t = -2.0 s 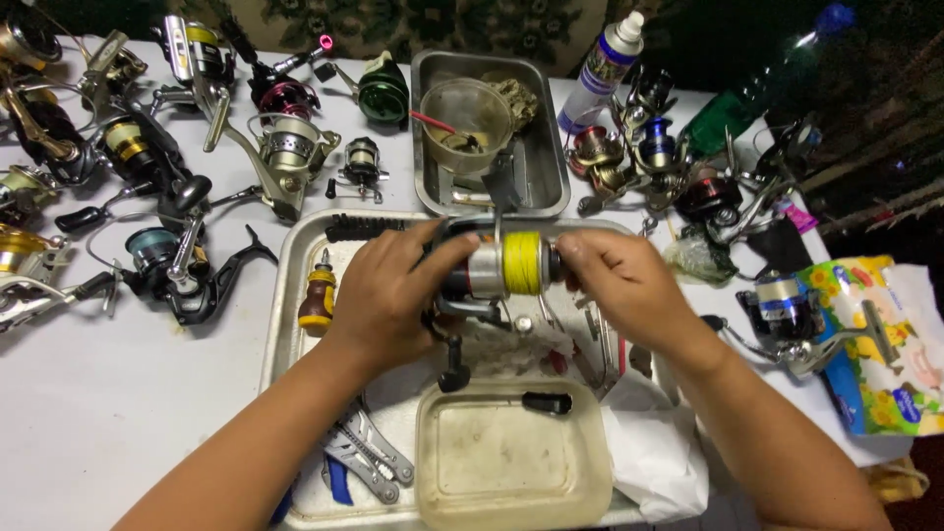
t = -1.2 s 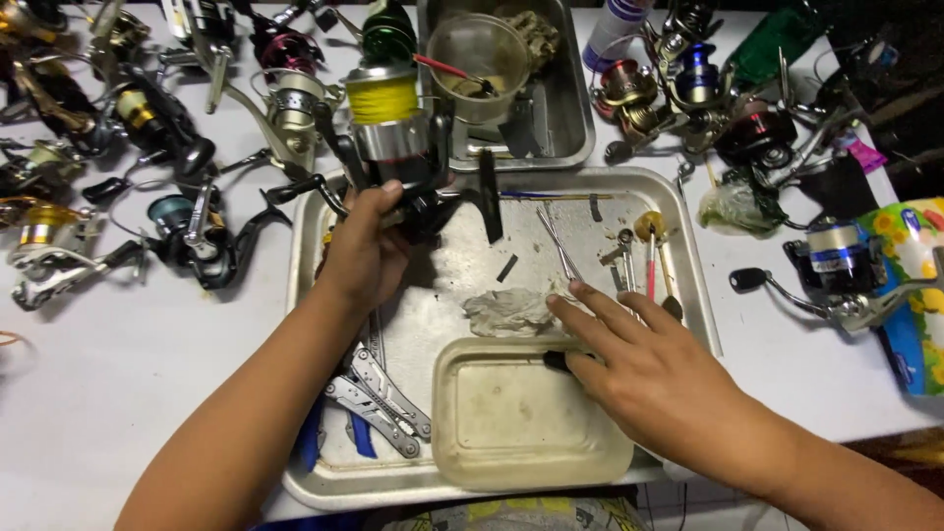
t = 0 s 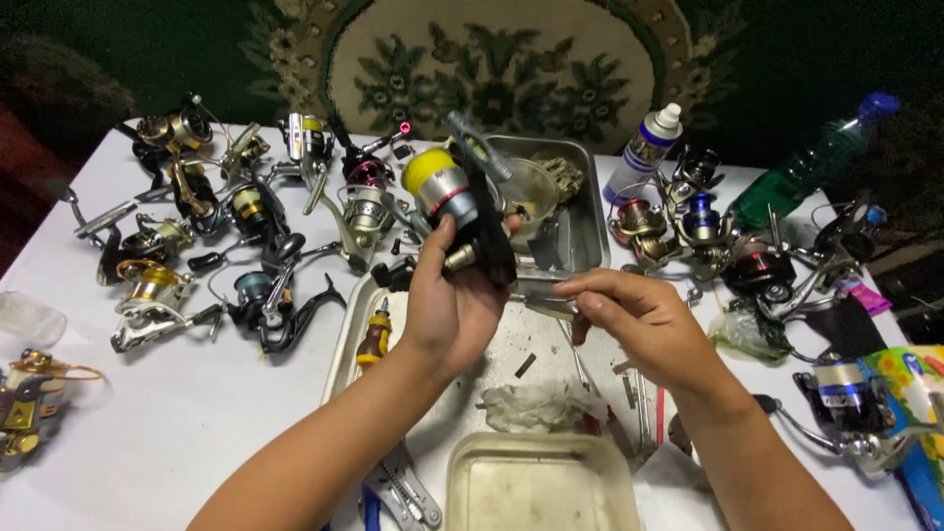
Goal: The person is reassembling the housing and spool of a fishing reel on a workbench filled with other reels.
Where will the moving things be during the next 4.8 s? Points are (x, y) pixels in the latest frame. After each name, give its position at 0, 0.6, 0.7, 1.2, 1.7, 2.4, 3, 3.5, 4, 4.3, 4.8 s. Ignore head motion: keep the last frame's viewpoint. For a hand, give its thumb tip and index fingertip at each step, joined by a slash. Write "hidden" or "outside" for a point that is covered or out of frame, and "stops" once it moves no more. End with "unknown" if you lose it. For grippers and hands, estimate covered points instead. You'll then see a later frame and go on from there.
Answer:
black spinning reel with yellow line: (460, 207) (462, 231) (462, 234) (479, 246) (492, 250) (531, 256) (571, 260) (551, 320) (549, 327) (535, 317) (483, 241)
small chrome and black reel cover: (543, 291) (567, 270) (565, 274) (532, 297) (541, 305) (569, 313) (596, 320) (566, 364) (558, 356) (553, 338) (474, 232)
left hand: (448, 218)/(487, 210) (457, 237)/(498, 235) (457, 239)/(498, 237) (468, 250)/(510, 246) (489, 259)/(529, 257) (560, 317)/(525, 237) (563, 354)/(529, 288) (560, 391)/(554, 279) (568, 399)/(552, 224) (555, 373)/(581, 274) (502, 256)/(490, 212)
right hand: (584, 301)/(562, 287) (584, 290)/(580, 258) (575, 292)/(578, 260) (530, 312)/(544, 290) (532, 320)/(553, 280) (543, 341)/(557, 274) (600, 306)/(592, 261) (568, 339)/(550, 291) (554, 345)/(542, 306) (573, 324)/(546, 303) (551, 343)/(544, 332)

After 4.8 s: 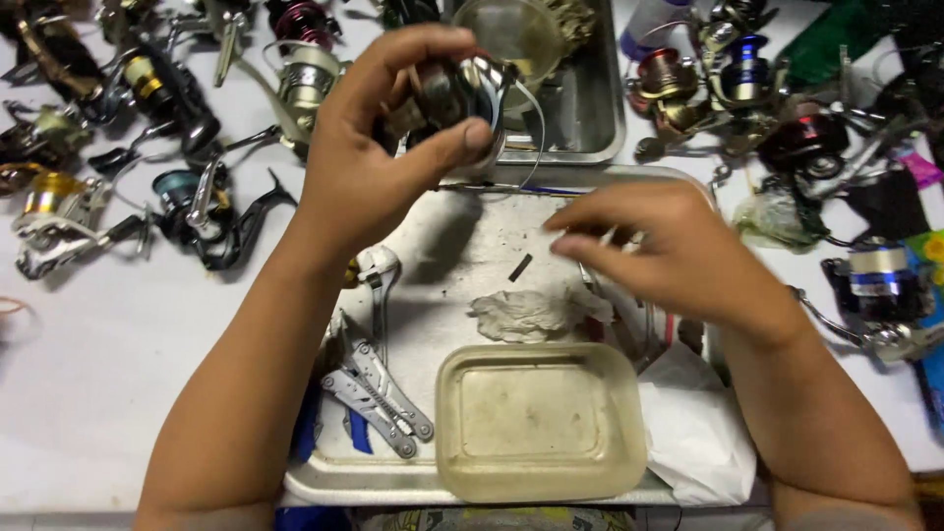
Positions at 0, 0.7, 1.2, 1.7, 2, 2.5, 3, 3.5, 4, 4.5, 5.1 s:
black spinning reel with yellow line: (457, 106) (427, 90) (450, 133) (410, 189) (402, 195) (391, 194) (372, 181) (360, 180) (341, 183) stops
small chrome and black reel cover: (443, 91) (414, 69) (458, 136) (421, 188) (404, 194) (377, 160) (326, 121) (306, 120) hidden hidden hidden
left hand: (488, 129)/(466, 55) (457, 95)/(431, 34) (501, 178)/(485, 98) (456, 223)/(455, 162) (438, 227)/(436, 172) (409, 187)/(404, 129) (355, 139)/(350, 83) (354, 138)/(327, 91) (309, 110)/(285, 93) (274, 107)/(272, 97) (461, 277)/(472, 240)
right hand: (556, 249)/(546, 234) (459, 288)/(469, 286) (597, 221)/(597, 182) (593, 231)/(591, 182) (587, 236)/(583, 210) (587, 237)/(581, 223) (585, 236)/(578, 224) (578, 234)/(573, 224) stops

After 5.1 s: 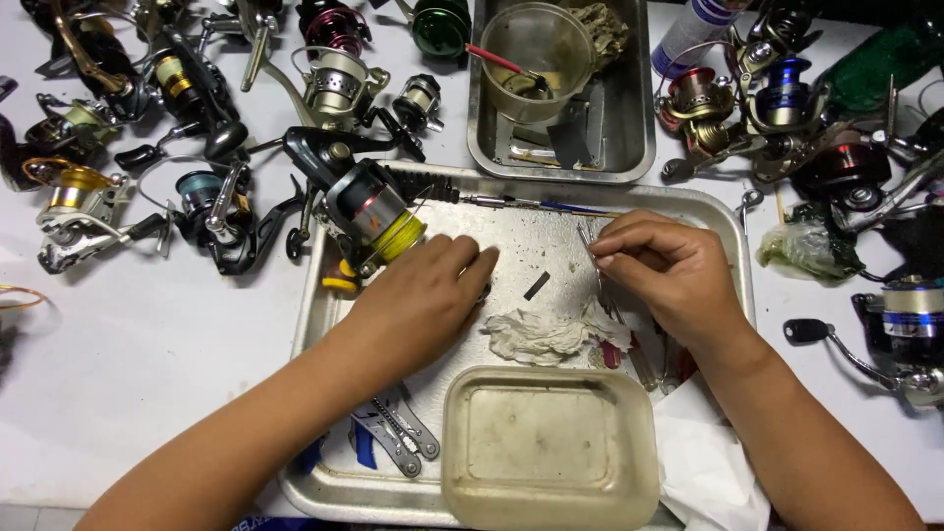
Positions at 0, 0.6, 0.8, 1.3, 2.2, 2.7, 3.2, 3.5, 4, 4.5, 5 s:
left hand: (475, 297)/(489, 260) (534, 283)/(577, 255) (578, 255)/(592, 249) (580, 231)/(591, 226) (534, 321)/(520, 295) (528, 322)/(516, 290) (528, 320)/(514, 293) (528, 320)/(514, 293) (526, 320)/(514, 292) (524, 312)/(511, 292) (523, 311)/(510, 291)
right hand: (598, 259)/(596, 247) (593, 257)/(604, 212) (599, 259)/(617, 205) (591, 251)/(589, 244) (563, 258)/(566, 260) (548, 269)/(552, 265) (537, 272)/(542, 273) (542, 267)/(545, 265) (547, 261)/(550, 260) (538, 270)/(538, 265) (537, 275)/(536, 268)

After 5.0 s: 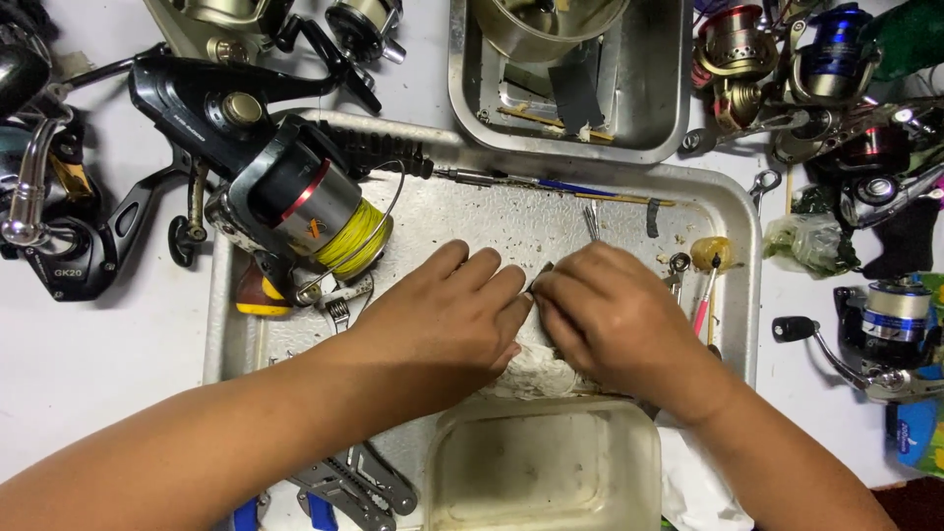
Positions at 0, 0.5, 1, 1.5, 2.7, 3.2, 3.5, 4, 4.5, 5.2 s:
left hand: (521, 335)/(505, 311) (518, 324)/(504, 314) (508, 326)/(502, 312) (505, 325)/(501, 310) (500, 331)/(503, 308) (496, 330)/(508, 305) (496, 331)/(509, 303) (498, 332)/(518, 302) stops
right hand: (541, 293)/(539, 283) (533, 277)/(541, 275) (535, 273)/(542, 265) (544, 275)/(557, 279) (537, 279)/(544, 274) (536, 285)/(539, 276) (539, 274)/(545, 268) (544, 270)/(555, 266) (549, 271)/(552, 261) (552, 268)/(557, 267)

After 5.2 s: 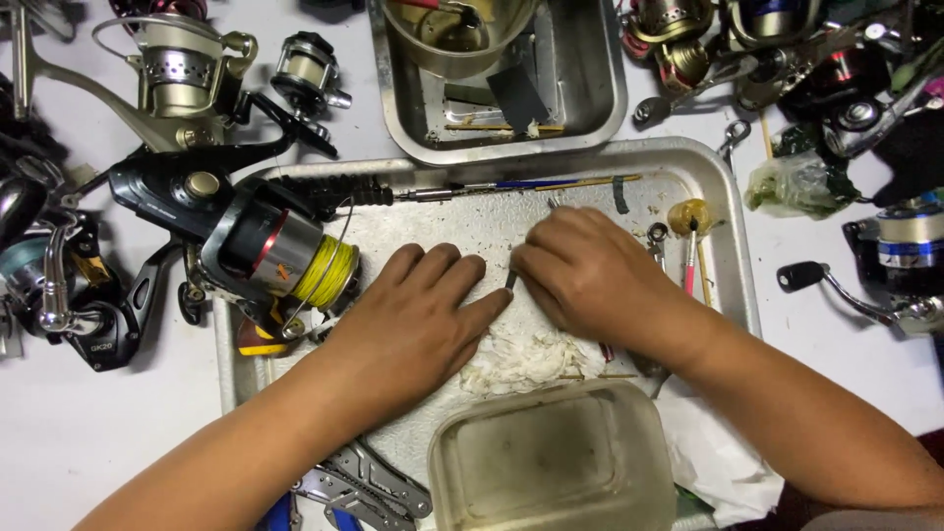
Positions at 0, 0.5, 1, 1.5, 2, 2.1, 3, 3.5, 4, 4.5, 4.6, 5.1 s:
left hand: (476, 337)/(499, 298) (479, 337)/(503, 296) (475, 333)/(502, 294) (470, 328)/(496, 297) (470, 330)/(497, 300) (469, 331)/(497, 300) (468, 330)/(489, 303) (463, 325)/(491, 297) stops
right hand: (516, 264)/(521, 262) (520, 261)/(522, 252) (522, 273)/(519, 271) (522, 264)/(523, 255) (558, 253)/(547, 252) (562, 250)/(550, 251) (508, 289)/(508, 278) (508, 289)/(507, 283) (508, 281)/(512, 279) (511, 266)/(515, 267) stops

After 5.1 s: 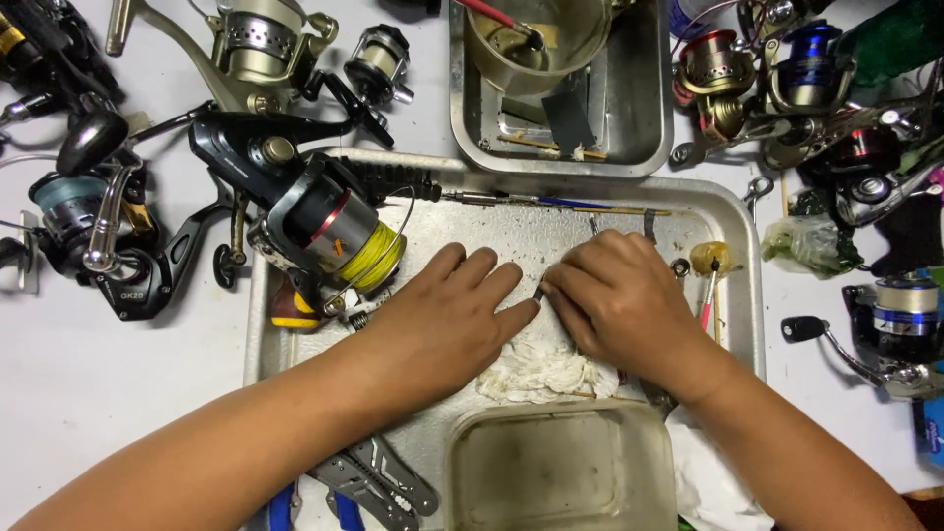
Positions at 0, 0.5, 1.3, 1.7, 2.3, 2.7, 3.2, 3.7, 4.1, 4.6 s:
left hand: (489, 328)/(523, 307) (494, 324)/(522, 308) (498, 329)/(524, 307) (495, 326)/(524, 306) (492, 331)/(523, 307) (494, 330)/(522, 306) (495, 328)/(523, 306) (496, 331)/(523, 308) (553, 299)/(562, 280) (558, 310)/(556, 302)
right hand: (547, 279)/(556, 277) (554, 276)/(557, 275) (553, 280)/(550, 273) (553, 275)/(557, 275) (552, 292)/(549, 282) (549, 284)/(554, 282) (559, 278)/(559, 272) (587, 249)/(579, 246) (588, 263)/(571, 261) (563, 298)/(555, 294)

